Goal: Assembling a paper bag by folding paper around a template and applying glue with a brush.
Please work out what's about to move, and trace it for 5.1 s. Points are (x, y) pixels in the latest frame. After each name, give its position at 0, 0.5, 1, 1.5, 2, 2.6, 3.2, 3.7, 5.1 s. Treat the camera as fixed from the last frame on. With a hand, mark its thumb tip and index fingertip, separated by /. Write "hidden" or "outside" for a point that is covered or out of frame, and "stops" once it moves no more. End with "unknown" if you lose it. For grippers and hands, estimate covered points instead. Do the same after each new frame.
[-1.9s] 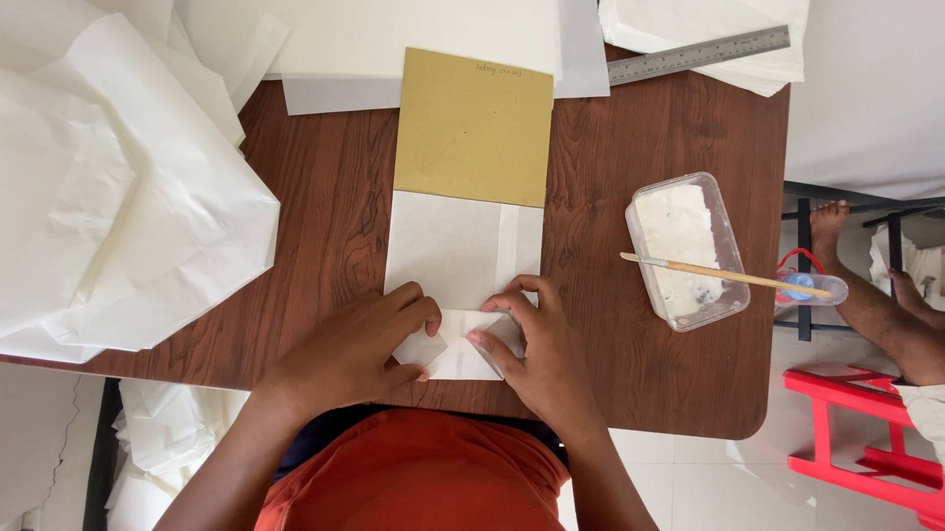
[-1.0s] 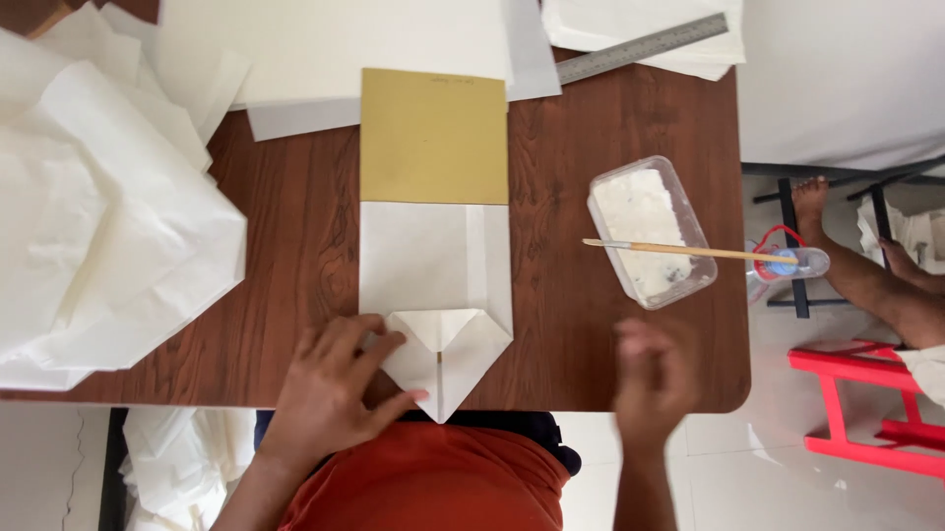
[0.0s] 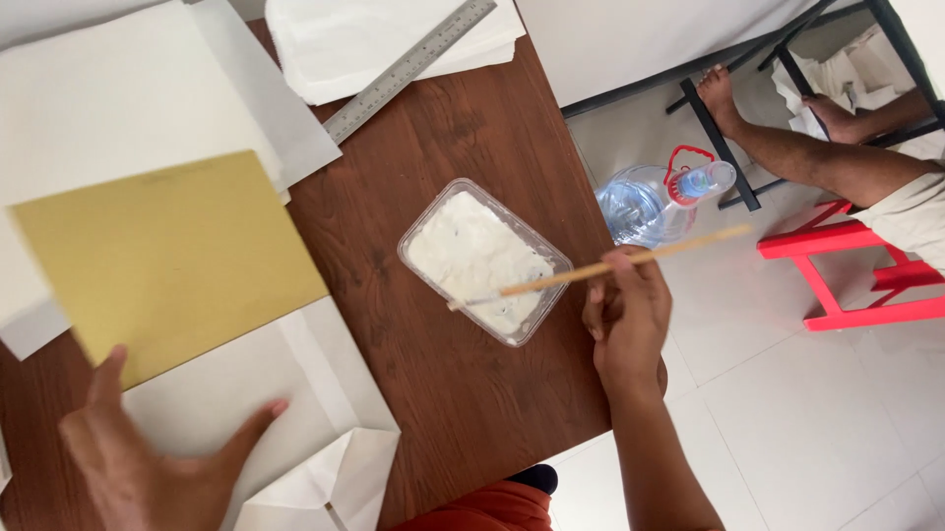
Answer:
white paper bag: (273, 420) (255, 354) (253, 353) (254, 351) (254, 352) (246, 353) (245, 364) stops
yellow cardboard template: (174, 265) (152, 214) (157, 208) (157, 208) (157, 208) (149, 216) (177, 208) stops
wooden glue brush: (598, 268) (652, 329) (651, 334) (656, 339) (644, 330) (646, 287) (395, 500) (367, 522) (355, 516)
left hand: (285, 406)/(113, 351) (215, 326)/(94, 293) (205, 332)/(112, 299) (212, 332)/(129, 302) (211, 332)/(132, 301) (275, 379)/(234, 316) (292, 391)/(233, 298) stops
right hand: (616, 256)/(606, 267) (628, 320)/(628, 308) (624, 326)/(620, 314) (629, 328)/(628, 318) (617, 322)/(610, 312) (675, 288)/(652, 288) (430, 510)/(429, 491) (387, 526)/(402, 492) (372, 515)/(372, 489)

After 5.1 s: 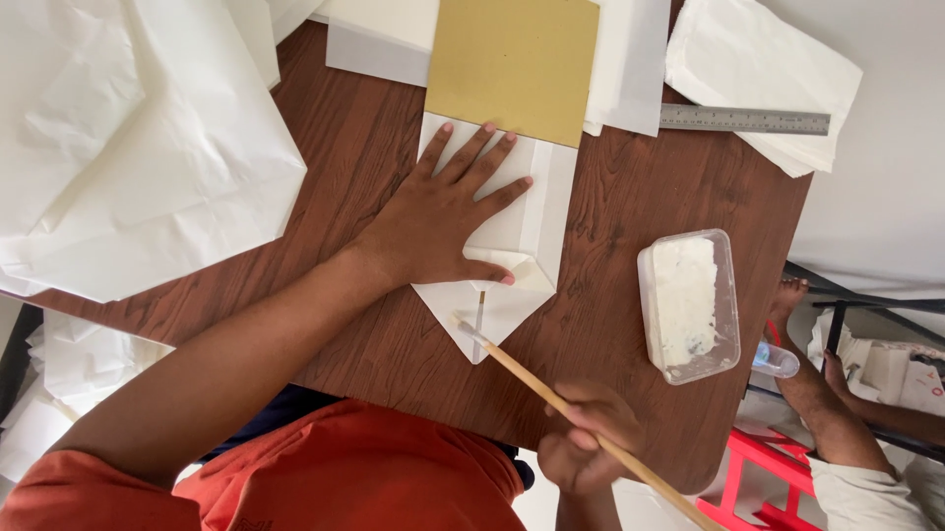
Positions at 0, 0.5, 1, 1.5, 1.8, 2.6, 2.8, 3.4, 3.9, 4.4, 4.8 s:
wooden glue brush: (588, 428) (603, 434) (608, 445) (672, 459) (801, 510) (792, 479) (789, 450) (804, 455) (582, 445) (581, 461) (588, 462)
left hand: (514, 284)/(530, 178) (516, 284)/(531, 176) (515, 283)/(531, 176) (514, 279)/(533, 179) (509, 285)/(541, 183) (474, 280)/(515, 175) (476, 280)/(519, 175) (500, 277)/(536, 180) (507, 281)/(530, 176) stops
right hand: (583, 433)/(577, 412) (580, 425)/(568, 407) (602, 446)/(594, 429) (692, 470)/(676, 450) (801, 485)/(788, 472) (783, 453)/(773, 436) (784, 430)/(772, 414) (825, 468)/(795, 446) (614, 486)/(604, 473) (592, 483)/(582, 461) (609, 483)/(599, 466)

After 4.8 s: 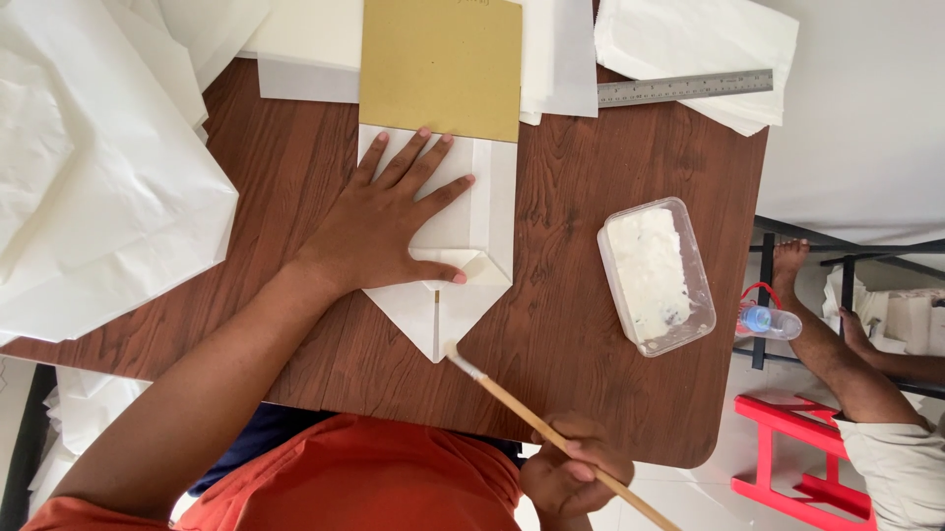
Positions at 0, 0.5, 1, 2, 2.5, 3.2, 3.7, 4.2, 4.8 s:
wooden glue brush: (564, 445) (568, 430) (592, 419) (587, 431) (574, 437) (566, 423) (558, 437) (561, 425) (570, 424)
right hand: (584, 464)/(577, 449) (589, 455)/(585, 437) (589, 420)/(579, 404) (597, 438)/(583, 425) (595, 451)/(581, 437) (572, 438)/(566, 420) (574, 454)/(563, 440) (585, 444)/(580, 434) (555, 424)/(545, 404)

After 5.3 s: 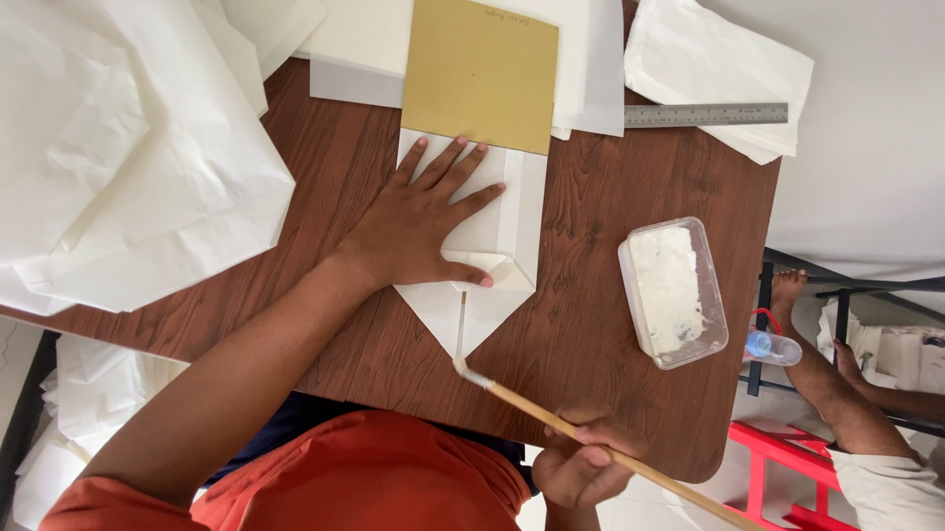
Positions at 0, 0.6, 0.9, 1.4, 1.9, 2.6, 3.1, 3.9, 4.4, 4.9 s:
white paper bag: (468, 240) (468, 241) (467, 240) (468, 241) (470, 238) (474, 230) (466, 241) (459, 237) (445, 251) (451, 241)
yellow cardboard template: (481, 75) (481, 75) (481, 75) (481, 75) (481, 75) (481, 75) (481, 75) (481, 75) (470, 91) (478, 81)
wooden glue brush: (605, 450) (603, 432) (588, 447) (657, 408) (743, 334) (704, 311) stops
left hand: (493, 285)/(503, 184) (492, 284)/(502, 184) (492, 286)/(502, 183) (489, 295)/(503, 187) (475, 286)/(501, 213) (476, 288)/(509, 202) (476, 277)/(492, 207) (484, 270)/(495, 210) (419, 352)/(413, 329) (404, 311)/(395, 322)
right hand: (600, 447)/(584, 433) (618, 444)/(610, 429) (593, 457)/(583, 438) (666, 415)/(644, 404) (780, 329)/(752, 331) (779, 352)/(755, 361) (465, 390)/(483, 383) (455, 363)/(461, 364) (464, 352)/(469, 351) (482, 335)/(488, 332)

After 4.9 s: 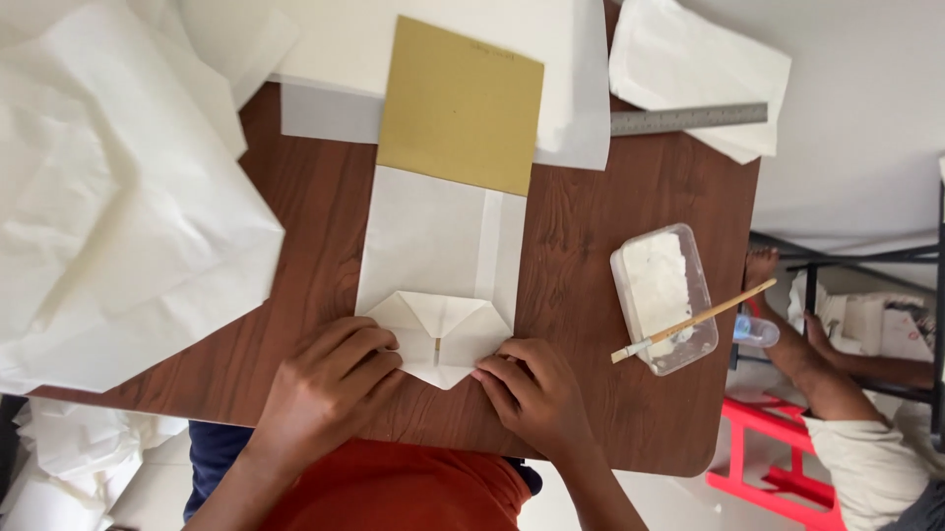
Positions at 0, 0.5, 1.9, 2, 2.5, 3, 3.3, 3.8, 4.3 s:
white paper bag: (442, 274) (445, 259) stops
left hand: (400, 354)/(391, 366) (417, 357)/(407, 347) (427, 321)/(395, 337) (430, 324)/(409, 321) (426, 314)/(417, 319) (428, 312)/(415, 280) (427, 311)/(420, 279) (423, 313)/(419, 286) (427, 304)/(414, 280)
right hand: (479, 366)/(485, 363) (473, 354)/(476, 351) (452, 334)/(459, 338) (454, 334)/(459, 340) (452, 334)/(460, 337) (454, 332)/(459, 334) (452, 329)/(464, 334) (461, 331)/(496, 307) (460, 337)/(497, 301)

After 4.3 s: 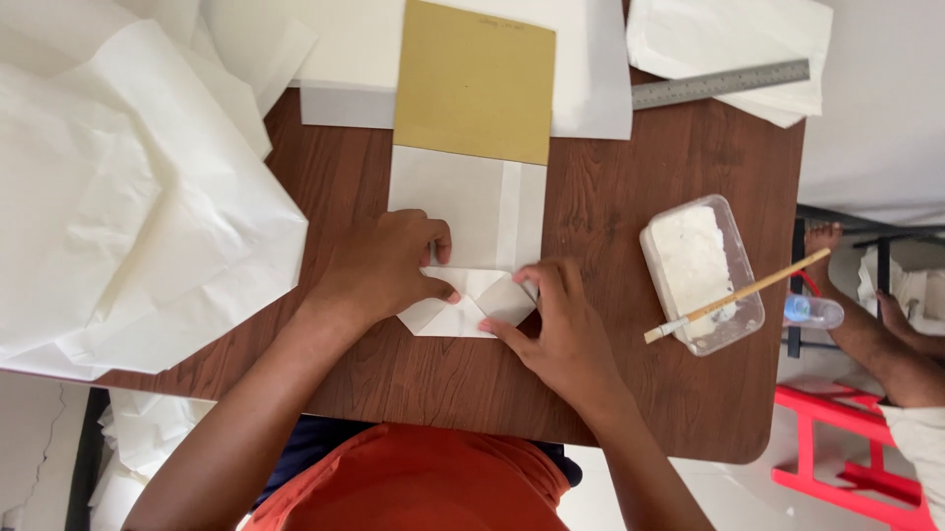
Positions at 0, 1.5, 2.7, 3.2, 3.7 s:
white paper bag: (465, 242) (472, 258) outside outside (697, 315)
yellow cardboard template: (475, 83) (504, 105) (86, 343) (100, 526) (329, 394)
left hand: (451, 290)/(437, 268) (445, 396)/(434, 345) outside/(135, 476) outside/(4, 500) (236, 283)/(214, 241)
right hand: (486, 323)/(520, 285) (497, 362)/(510, 340) outside/(539, 530) outside (694, 406)/(669, 408)

